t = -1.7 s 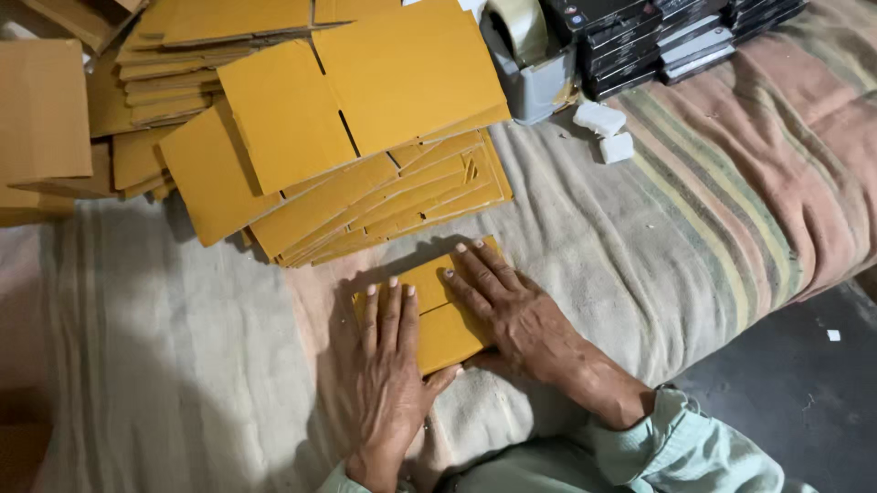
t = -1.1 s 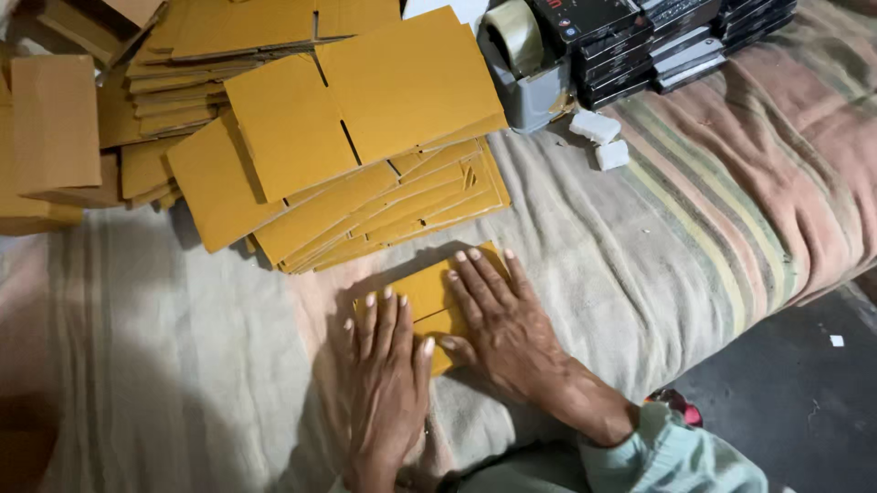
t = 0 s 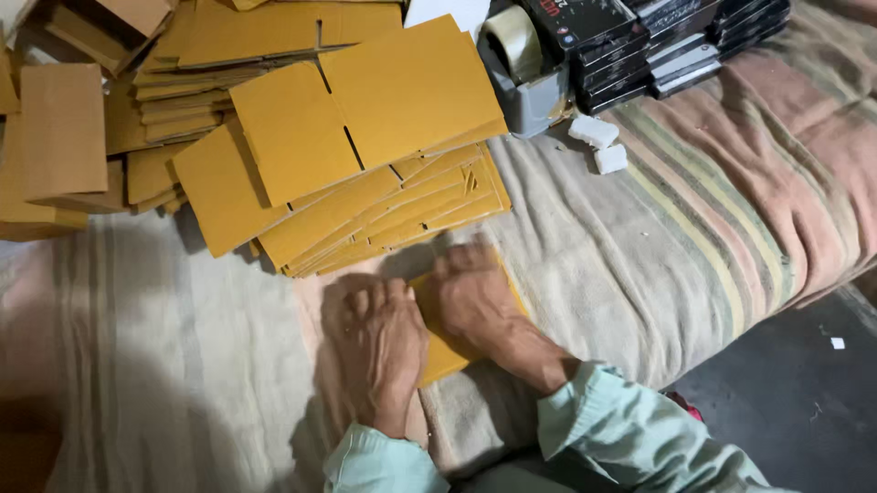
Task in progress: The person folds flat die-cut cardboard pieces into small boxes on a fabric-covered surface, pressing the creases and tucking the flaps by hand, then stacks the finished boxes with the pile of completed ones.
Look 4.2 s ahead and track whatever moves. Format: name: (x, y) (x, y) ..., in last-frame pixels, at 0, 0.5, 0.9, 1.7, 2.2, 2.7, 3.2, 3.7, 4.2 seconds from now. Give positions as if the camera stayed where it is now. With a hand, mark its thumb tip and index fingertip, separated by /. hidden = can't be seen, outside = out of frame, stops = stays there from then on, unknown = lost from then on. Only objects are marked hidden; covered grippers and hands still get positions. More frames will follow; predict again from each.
left hand: (411, 300)/(400, 300) (403, 283)/(390, 291) (405, 281)/(389, 285) (401, 302)/(381, 277) (407, 305)/(385, 276) (408, 305)/(384, 277) (411, 295)/(396, 289) (402, 280)/(380, 283) (384, 273)/(377, 294)
right hand: (434, 300)/(439, 279) (433, 270)/(453, 271) (433, 268)/(452, 262) (441, 275)/(453, 241) (443, 290)/(450, 249) (437, 296)/(447, 245) (425, 291)/(441, 269) (426, 269)/(450, 253) (447, 254)/(465, 256)

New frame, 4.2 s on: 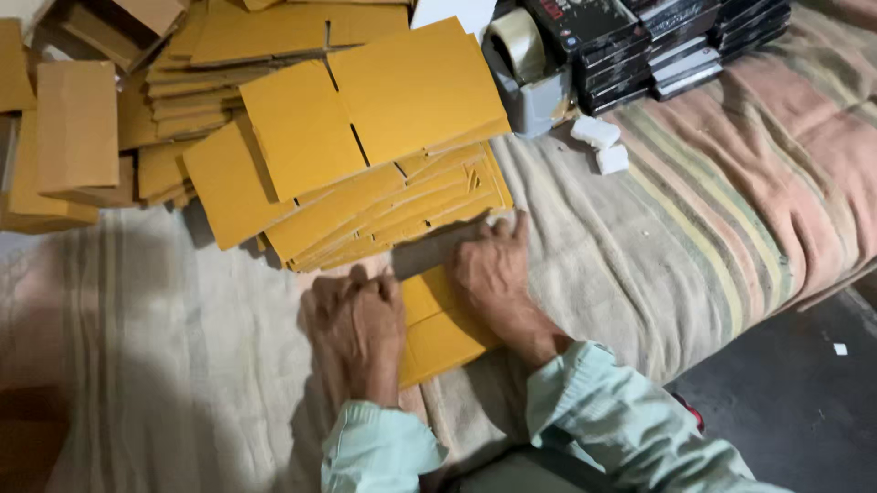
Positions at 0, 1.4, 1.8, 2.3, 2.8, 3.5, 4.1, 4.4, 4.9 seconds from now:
left hand: (386, 271)/(379, 292) (387, 306)/(350, 280) (408, 305)/(377, 273) (412, 308)/(380, 275) (410, 315)/(377, 283) (378, 318)/(342, 284) (397, 305)/(362, 275) (386, 319)/(350, 284) (394, 315)/(358, 281)
right hand: (449, 253)/(467, 255) (460, 273)/(470, 222) (434, 298)/(439, 246) (424, 304)/(432, 253) (429, 317)/(436, 266) (459, 267)/(469, 218) (443, 286)/(454, 239) (455, 281)/(464, 234) (449, 281)/(460, 228)

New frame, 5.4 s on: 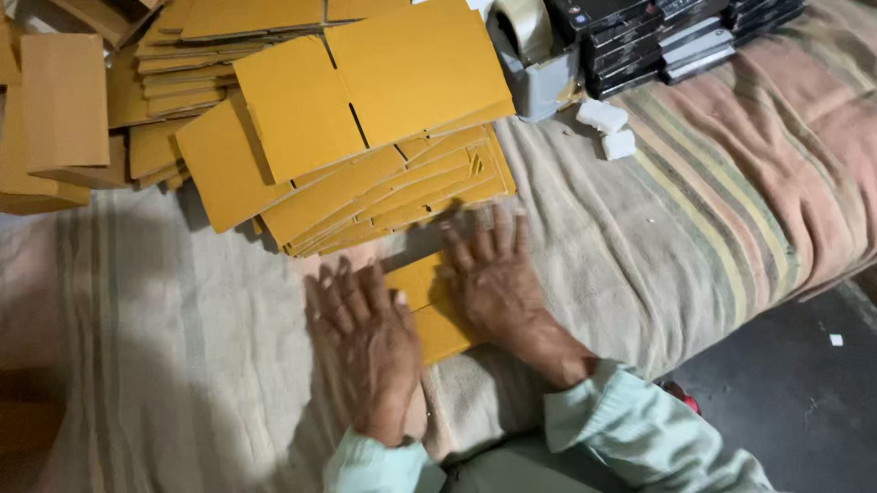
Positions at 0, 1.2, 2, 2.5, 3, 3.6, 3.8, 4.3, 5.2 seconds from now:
left hand: (403, 295)/(367, 259) (391, 298)/(356, 266) (394, 302)/(363, 266) (390, 303)/(356, 266) (383, 305)/(351, 274) (391, 298)/(357, 264) (412, 295)/(383, 259) (403, 293)/(372, 258) (408, 283)/(398, 259)
right hand: (441, 271)/(448, 219) (453, 265)/(468, 212) (444, 267)/(453, 218) (455, 267)/(460, 216) (453, 263)/(460, 213) (456, 274)/(462, 219) (422, 289)/(432, 237) (410, 291)/(424, 233) (416, 286)/(408, 262)

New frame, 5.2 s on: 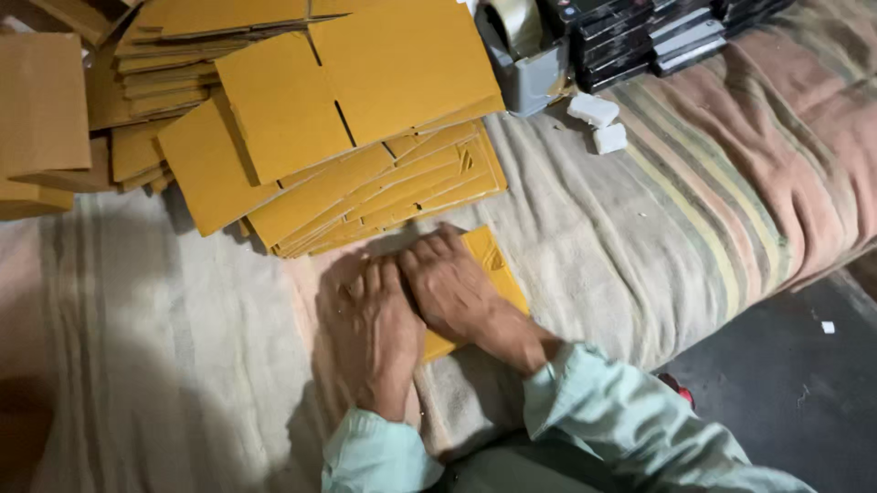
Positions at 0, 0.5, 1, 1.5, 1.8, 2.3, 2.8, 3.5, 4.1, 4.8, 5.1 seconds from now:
left hand: (401, 282)/(390, 257) (400, 273)/(387, 271) (451, 373)/(404, 276) (443, 365)/(385, 281) (444, 365)/(393, 279) (441, 363)/(392, 281) (398, 294)/(372, 257) (375, 288)/(344, 264) (386, 281)/(355, 254) (383, 288)/(350, 261) (406, 286)/(373, 254)
right hand: (410, 284)/(401, 260) (416, 272)/(436, 256) (444, 369)/(426, 269) (465, 355)/(453, 251) (456, 357)/(438, 258) (461, 343)/(440, 255) (436, 281)/(444, 227) (443, 259)/(452, 210) (434, 270)/(443, 220) (440, 271)/(444, 223) (414, 283)/(424, 234)

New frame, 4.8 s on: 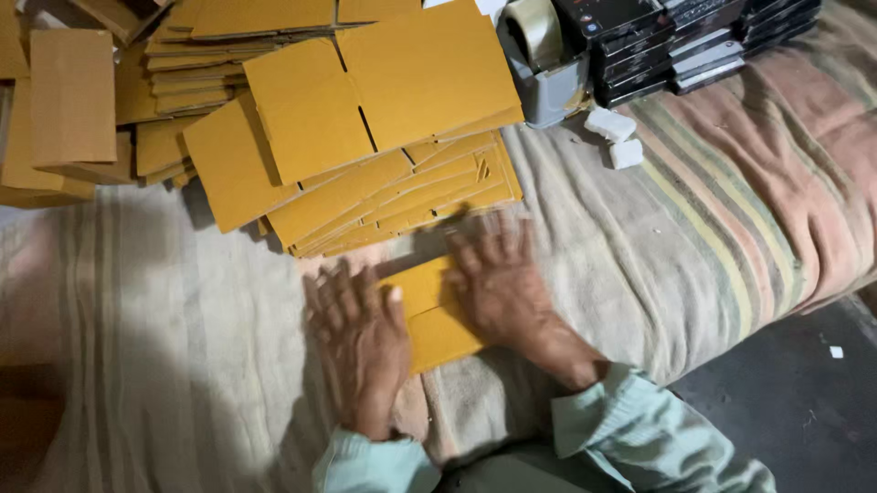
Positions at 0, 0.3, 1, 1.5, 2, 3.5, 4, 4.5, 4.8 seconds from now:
small yellow cardboard box: (437, 310) (448, 305) (440, 307) (451, 326) hidden hidden hidden hidden hidden
yellow die-cut cardboard box blank: (381, 90) (381, 90) (381, 90) (381, 90) (381, 90) (411, 207) (415, 215) (450, 305) (451, 305)
left hand: (393, 292)/(362, 264) (416, 291)/(384, 257) (398, 299)/(350, 274) (380, 339)/(357, 305) (401, 329)/(391, 303) (306, 338)/(288, 317) (346, 275)/(304, 253) (327, 364)/(329, 330) (339, 377)/(343, 326)
right hand: (451, 277)/(456, 230) (424, 289)/(435, 240) (472, 266)/(494, 213) (498, 293)/(512, 240) (341, 431)/(321, 381) (537, 206)/(532, 212) (509, 229)/(537, 183) (560, 276)/(557, 239) (555, 288)/(551, 244)

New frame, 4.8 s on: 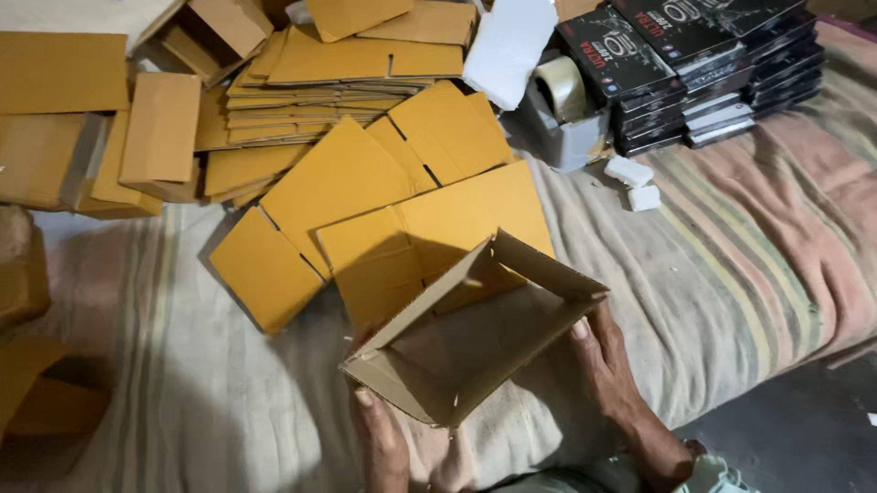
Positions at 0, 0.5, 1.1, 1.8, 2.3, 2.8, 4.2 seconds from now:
left hand: (362, 394)/(368, 347) (333, 391)/(360, 294) (425, 365)/(414, 332) (406, 358)/(382, 312) (389, 365)/(379, 319) (374, 365)/(375, 317) (481, 309)/(459, 267)
right hand: (575, 320)/(571, 279) (568, 357)/(582, 281) (531, 328)/(534, 293) (435, 345)/(452, 275) (462, 333)/(475, 269) (386, 372)/(389, 303) (496, 317)/(504, 262)

